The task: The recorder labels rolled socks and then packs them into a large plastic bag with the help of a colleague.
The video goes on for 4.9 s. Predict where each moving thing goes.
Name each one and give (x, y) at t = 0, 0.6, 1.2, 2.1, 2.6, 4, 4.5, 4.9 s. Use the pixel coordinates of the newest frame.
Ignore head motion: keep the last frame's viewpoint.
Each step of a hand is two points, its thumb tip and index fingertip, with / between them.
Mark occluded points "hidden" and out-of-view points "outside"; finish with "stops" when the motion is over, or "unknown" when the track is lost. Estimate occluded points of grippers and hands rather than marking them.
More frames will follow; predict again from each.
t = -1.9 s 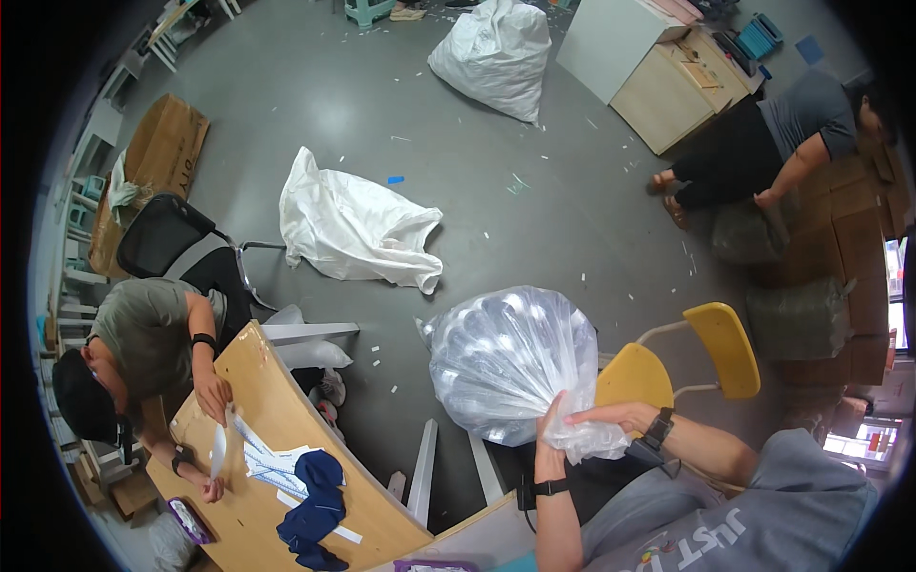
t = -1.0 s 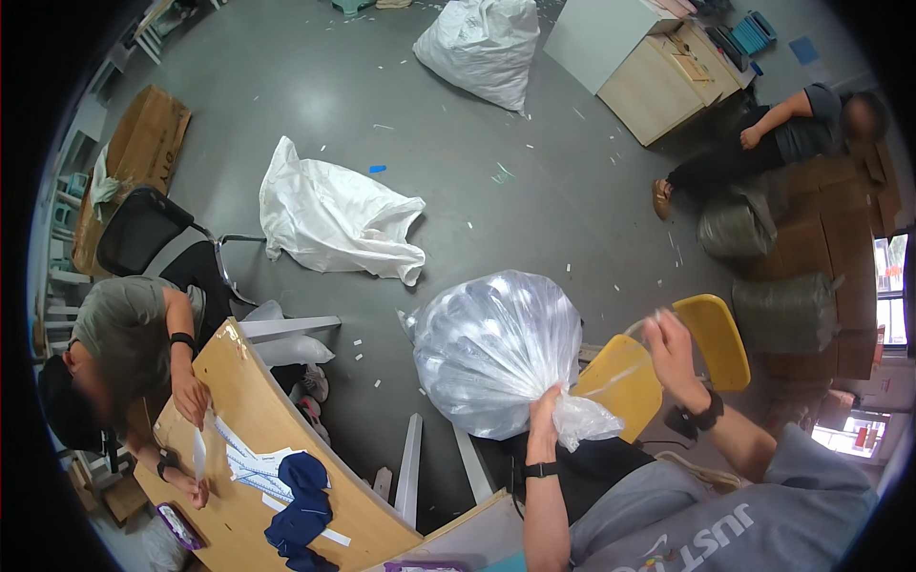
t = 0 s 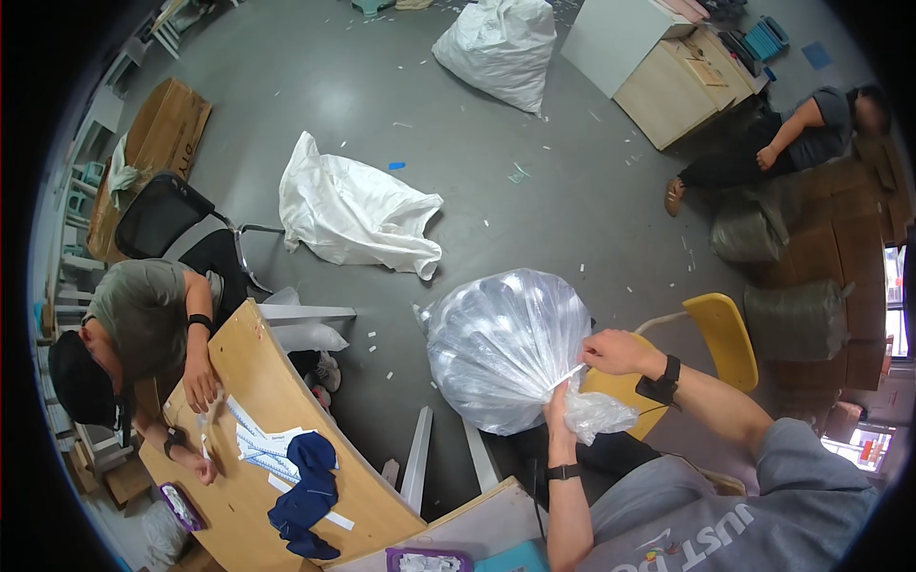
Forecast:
thin white tie strip: (571, 375) (590, 367) (576, 375) (574, 378) hidden (475, 412) (574, 374) hidden
left hand: (565, 381)/(568, 374) (574, 383)/(558, 371) (573, 380)/(561, 370) (556, 378)/(554, 372) (546, 380)/(552, 377) (571, 371)/(570, 374) (559, 378)/(563, 373) (559, 390)/(555, 383)
right hand: (583, 358)/(592, 357) (595, 357)/(606, 358) (582, 373)/(586, 371) (585, 376)/(595, 394) (553, 433)/(553, 419) (502, 420)/(507, 418) (604, 370)/(596, 357) (569, 427)/(558, 412)

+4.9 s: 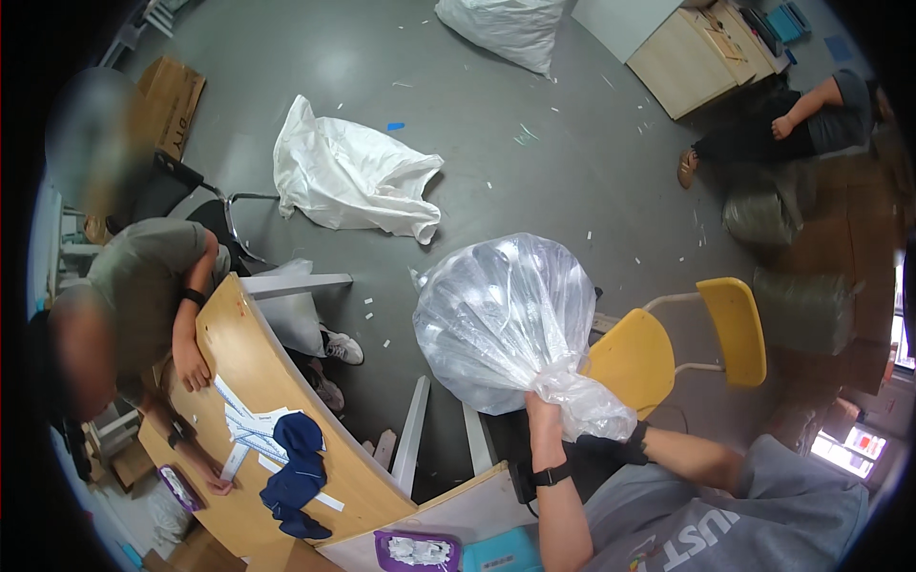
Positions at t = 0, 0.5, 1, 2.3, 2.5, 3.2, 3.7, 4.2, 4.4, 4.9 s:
thin white tie strip: hidden hidden hidden (604, 301) (582, 336) (506, 440) (493, 422) (479, 423) (465, 426) (483, 412)
left hand: (558, 370)/(555, 361) (550, 370)/(551, 361) (575, 361)/(573, 354) (567, 361)/(559, 350) (565, 362)/(561, 351) (554, 368)/(541, 363) (548, 371)/(524, 368) (545, 364)/(514, 362) (548, 368)/(513, 364) (555, 369)/(519, 368)
right hand: (568, 410)/(557, 392) (458, 432)/(460, 433) (517, 445)/(503, 430) (620, 331)/(615, 320) (632, 361)/(632, 353) (541, 398)/(543, 382) (551, 429)/(540, 408) (515, 367)/(531, 350) (527, 328)/(535, 329) (459, 325)/(467, 319)

